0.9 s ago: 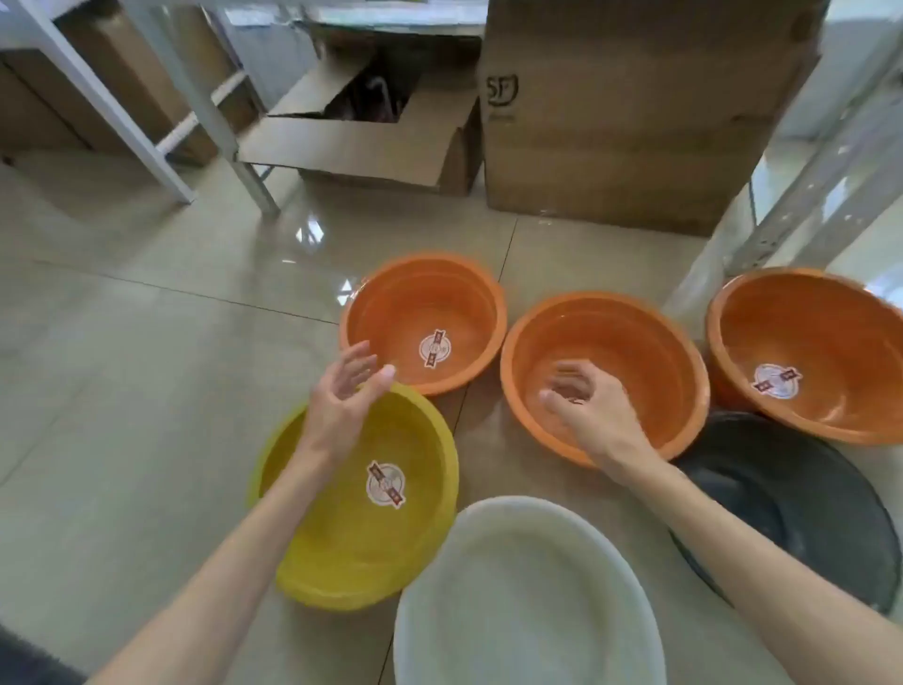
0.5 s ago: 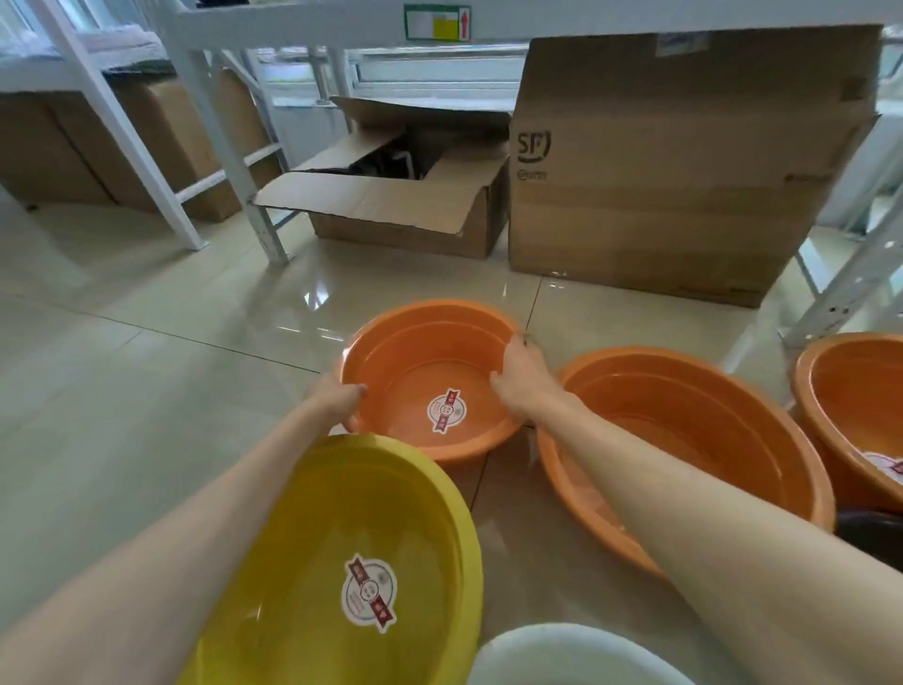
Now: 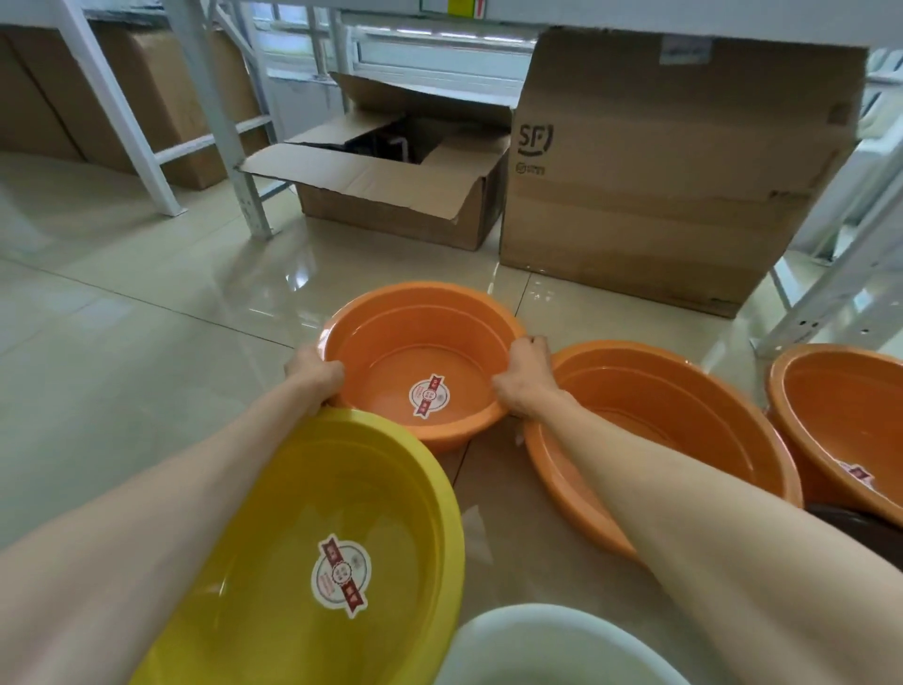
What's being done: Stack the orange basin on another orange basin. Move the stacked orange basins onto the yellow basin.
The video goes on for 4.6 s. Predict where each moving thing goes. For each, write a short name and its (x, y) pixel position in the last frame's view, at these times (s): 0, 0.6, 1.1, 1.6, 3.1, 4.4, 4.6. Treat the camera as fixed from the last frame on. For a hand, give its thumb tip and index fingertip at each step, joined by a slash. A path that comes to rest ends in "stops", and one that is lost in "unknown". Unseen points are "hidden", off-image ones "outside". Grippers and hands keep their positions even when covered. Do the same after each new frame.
orange plastic basin: (422, 363) (651, 334) (664, 453) (650, 453) outside (316, 390) (239, 494)
left hand: (329, 372)/(326, 365) (510, 308)/(501, 298) (544, 427)/(532, 408) (534, 430)/(522, 417) (787, 429)/(764, 399) (67, 418)/(67, 352) outside
right hand: (503, 376)/(515, 353) (789, 358)/(781, 352) (760, 497)/(777, 474) (763, 493)/(753, 468) outside (492, 357)/(493, 345) (430, 435)/(425, 417)

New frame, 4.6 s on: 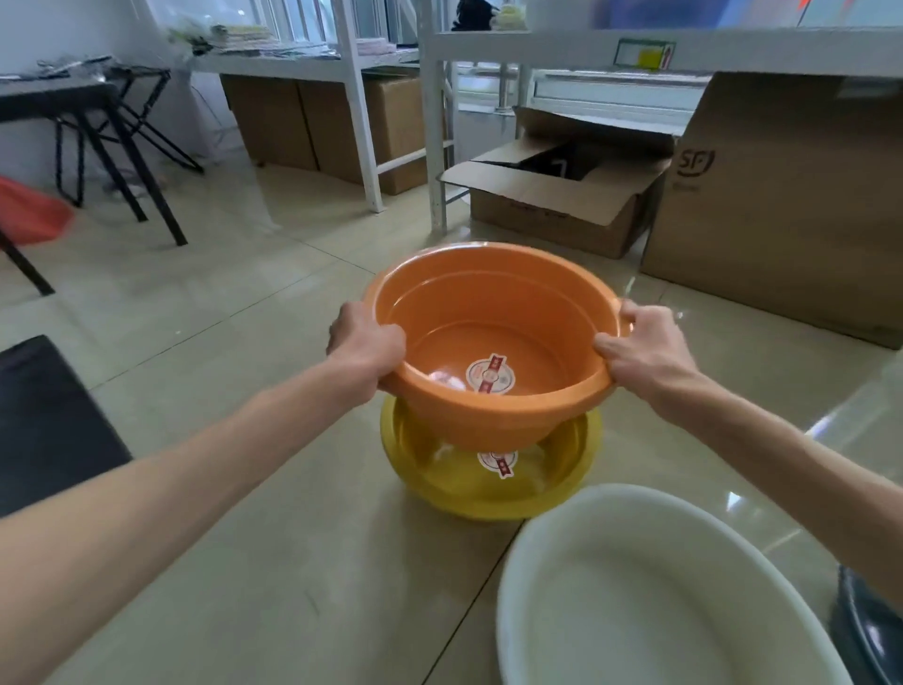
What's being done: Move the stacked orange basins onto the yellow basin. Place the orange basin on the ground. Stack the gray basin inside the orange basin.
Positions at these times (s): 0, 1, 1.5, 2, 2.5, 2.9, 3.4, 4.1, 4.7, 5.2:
orange plastic basin: (495, 340) (487, 390) (677, 550) outside outside outside outside stops
translucent gray basin: (871, 624) (871, 624) (871, 624) (871, 624) (871, 624) (871, 624) (871, 624) outside outside outside
left hand: (381, 340)/(381, 328) (389, 393)/(385, 378) (489, 479)/(503, 464) (544, 628)/(573, 613) (518, 633)/(522, 583) (522, 633)/(525, 576) (580, 572)/(534, 484) (895, 579)/(902, 580) (749, 420)/(789, 423) (539, 582)/(555, 529)
right hand: (601, 337)/(597, 329) (584, 403)/(587, 374) (869, 585)/(855, 504) outside outside outside outside outside outside outside/(807, 659)

